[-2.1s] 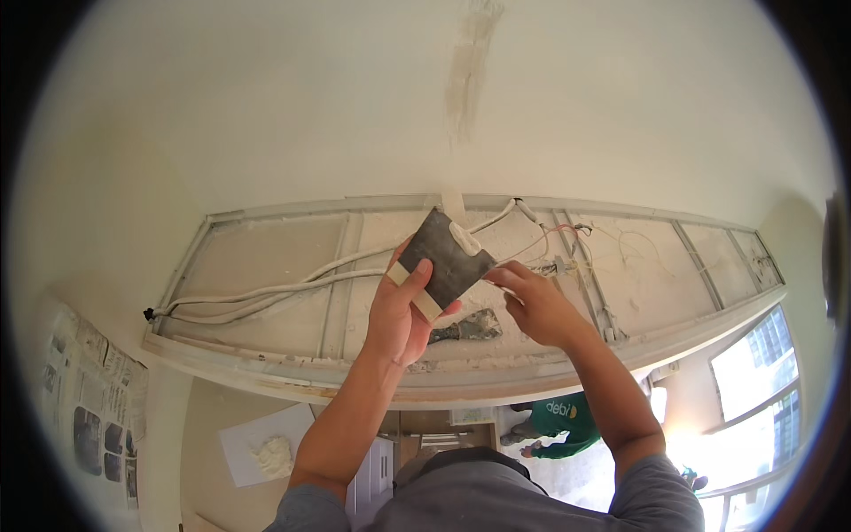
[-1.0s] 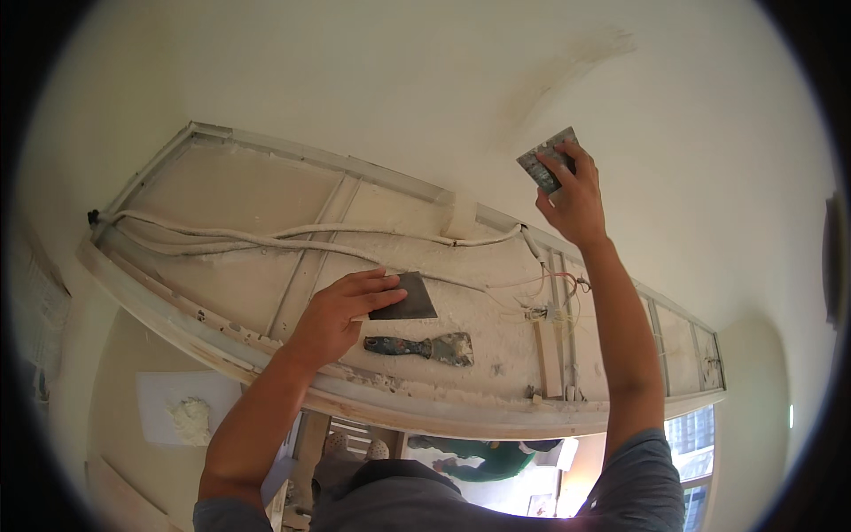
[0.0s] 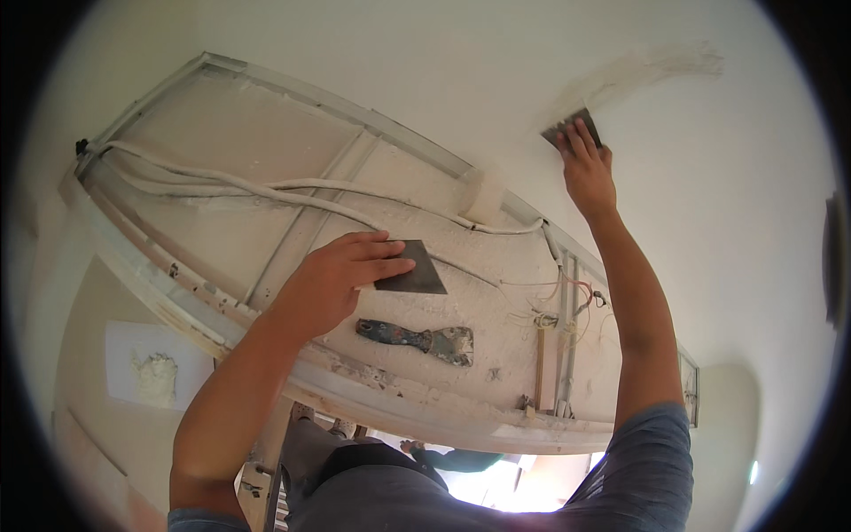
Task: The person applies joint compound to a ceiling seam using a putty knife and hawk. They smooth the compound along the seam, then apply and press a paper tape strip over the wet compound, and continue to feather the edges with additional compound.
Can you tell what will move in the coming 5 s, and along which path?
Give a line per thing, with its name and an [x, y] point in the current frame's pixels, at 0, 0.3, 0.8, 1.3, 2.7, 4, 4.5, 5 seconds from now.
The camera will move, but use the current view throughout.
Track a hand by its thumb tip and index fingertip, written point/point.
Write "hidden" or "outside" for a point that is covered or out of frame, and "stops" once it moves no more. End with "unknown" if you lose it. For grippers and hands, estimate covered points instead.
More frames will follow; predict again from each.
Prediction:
dark square scraper with cream grip: [408, 267] [405, 228] [371, 363] [108, 387] [167, 427] [249, 281] [240, 297] [216, 258]
dark square scraper with cream grip: [572, 130] [557, 180] [469, 369] [228, 440] [258, 377] [534, 100] [599, 132] [632, 78]
left hand: [357, 279]/[410, 263] [359, 235]/[396, 216] [335, 363]/[366, 325] [92, 396]/[96, 381] [144, 436]/[157, 402] [232, 311]/[245, 270] [245, 303]/[247, 261] [216, 277]/[214, 231]
right hand: [571, 158]/[563, 135] [551, 210]/[545, 173] [461, 399]/[449, 330] [248, 462]/[221, 431] [273, 415]/[255, 354] [507, 105]/[543, 112] [578, 139]/[603, 135] [596, 71]/[639, 94]

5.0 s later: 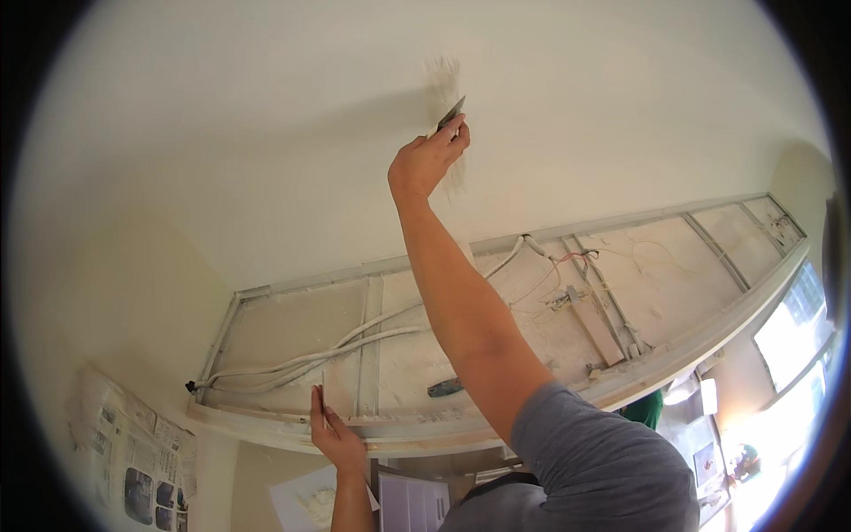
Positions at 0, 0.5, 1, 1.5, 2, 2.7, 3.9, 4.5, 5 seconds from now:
dark square scraper with cream grip: [322, 399] [327, 395] [396, 328] [413, 351] [336, 340] [416, 348] [355, 387] [351, 403] [331, 446]
dark square scraper with cream grip: [449, 116] [397, 118] [454, 337] [461, 354] [484, 298] [453, 359] [444, 101] [387, 314] [408, 406]
left hand: [326, 408]/[313, 386] [329, 410]/[321, 389] [374, 338]/[380, 322] [404, 372]/[399, 342] [340, 351]/[326, 323] [394, 380]/[419, 354] [354, 405]/[353, 373] [343, 411]/[337, 390] [324, 466]/[308, 438]
right hand: [429, 139]/[463, 117] [384, 143]/[412, 121] [485, 333]/[479, 279] [496, 333]/[471, 334] [499, 314]/[485, 274] [463, 351]/[435, 345] [420, 110]/[442, 99] [401, 313]/[384, 260] [444, 402]/[409, 380]

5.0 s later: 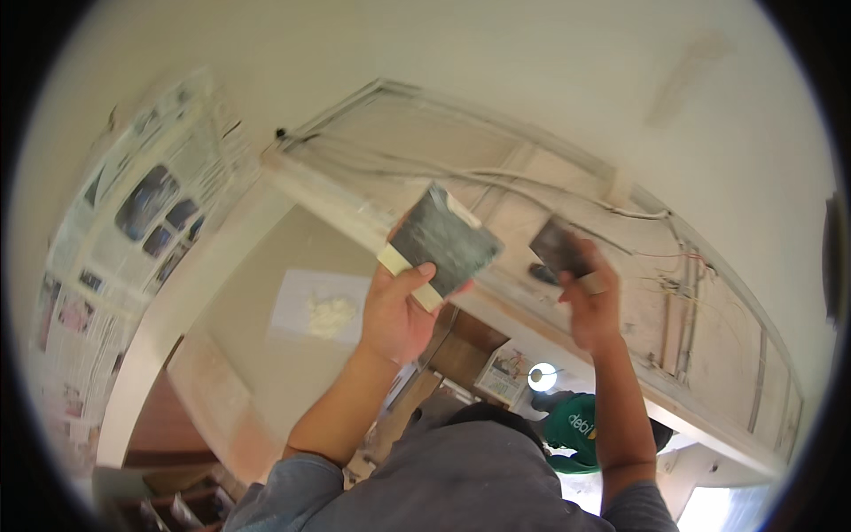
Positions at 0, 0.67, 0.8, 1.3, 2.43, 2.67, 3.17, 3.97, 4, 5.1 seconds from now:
dark square scraper with cream grip: [441, 245] [279, 319] stops
dark square scraper with cream grip: [564, 251] [382, 314] [376, 321] [384, 325] stops
left hand: [414, 262]/[413, 224] [274, 322]/[269, 323] [270, 323]/[256, 320] [383, 399]/[387, 395] [498, 272]/[504, 261] [505, 238]/[526, 226] [517, 233]/[520, 231] [703, 62]/[704, 56] [706, 60]/[705, 54] [734, 53]/[727, 42]
right hand: [566, 279]/[558, 234] [388, 320]/[400, 292] [387, 337]/[393, 295] [432, 374]/[446, 376] [610, 413]/[632, 414] [631, 410]/[651, 423] [638, 435]/[653, 449] [650, 369]/[645, 363] [653, 365]/[648, 360] [713, 129]/[717, 116]

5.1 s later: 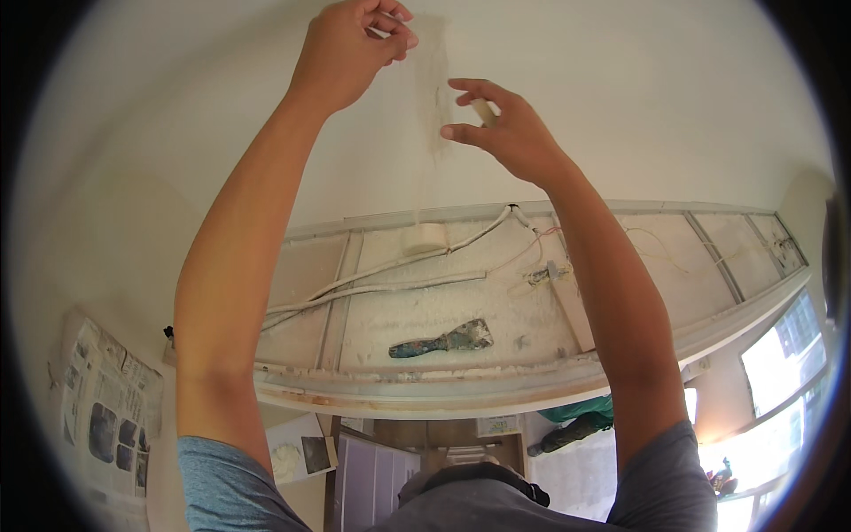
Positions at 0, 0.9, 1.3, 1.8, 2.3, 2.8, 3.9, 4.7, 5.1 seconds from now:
roll of white joint tape: [424, 241] [465, 303] [449, 264] [445, 264] [444, 265] [435, 259] [453, 247] [465, 227] [463, 225]
small cutter blade: [484, 112] [472, 78] [471, 39] [466, 45] [472, 40] [471, 23] [475, 20] stops
left hand: [415, 32]/[407, 26] [411, 35]/[408, 35] [416, 28]/[412, 27] [413, 28]/[410, 30] [418, 23]/[408, 28] [419, 22]/[407, 28] [453, 99]/[441, 98] [440, 86]/[439, 97] [436, 56]/[438, 90]
right hand: [451, 124]/[459, 103] [437, 78]/[444, 81] [442, 40]/[446, 46] [441, 46]/[444, 53] [441, 41]/[451, 50] [437, 23]/[457, 39] [450, 24]/[453, 31] [449, 23]/[449, 24] [451, 23]/[451, 22]

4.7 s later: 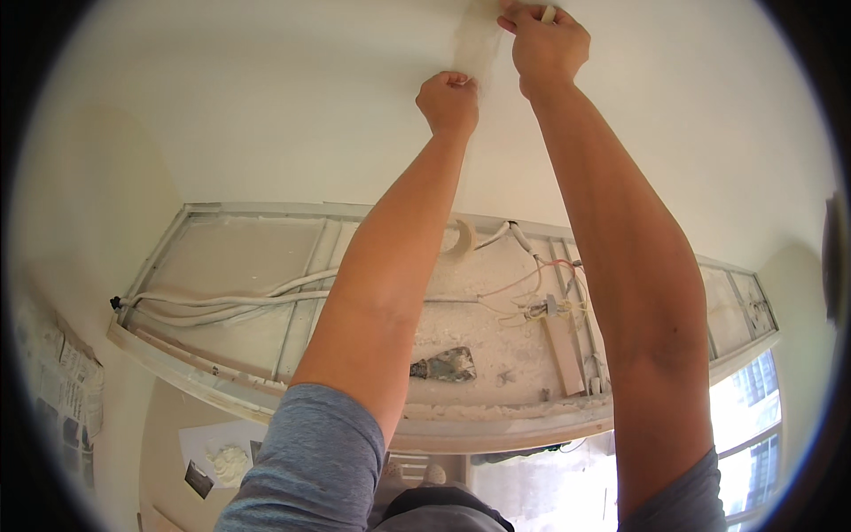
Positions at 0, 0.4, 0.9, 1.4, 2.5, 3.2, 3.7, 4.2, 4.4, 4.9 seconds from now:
roll of white joint tape: [457, 237] [456, 234] [449, 216] [457, 226] [456, 223] [455, 221] [452, 222] [446, 221] [450, 220] [438, 213]
small cutter blade: [548, 15] [548, 15] [506, 30] [494, 30] hidden [509, 69] [509, 70] hidden hidden hidden
left hand: [472, 77]/[467, 89] [480, 43]/[469, 81] [479, 33]/[470, 73] [481, 33]/[467, 70] [482, 34]/[474, 69] [479, 53]/[467, 82] [475, 62]/[463, 88] [474, 98]/[473, 83] [461, 128]/[470, 107] [440, 168]/[452, 146]
right hand: [516, 10]/[513, 10] [517, 11]/[515, 10] [490, 38]/[483, 31] [489, 39]/[472, 22] [488, 47]/[481, 18] [504, 76]/[487, 46] [517, 78]/[486, 44] [537, 86]/[487, 51] [534, 84]/[490, 51] [532, 76]/[484, 48]

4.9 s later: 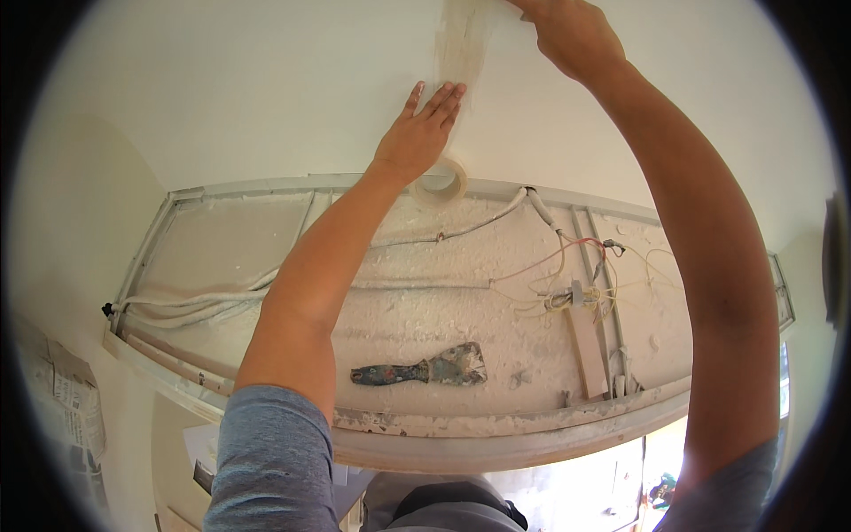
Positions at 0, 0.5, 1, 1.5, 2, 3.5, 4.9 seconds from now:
left hand: [441, 126]/[455, 99] [447, 118]/[458, 86] [457, 87]/[475, 33] [451, 91]/[478, 30] [453, 93]/[479, 28] unknown
right hand: [551, 11]/outside [547, 10]/outside [547, 13]/outside [551, 13]/outside [525, 66]/[502, 41] [482, 119]/[486, 119] [481, 116]/[465, 104]

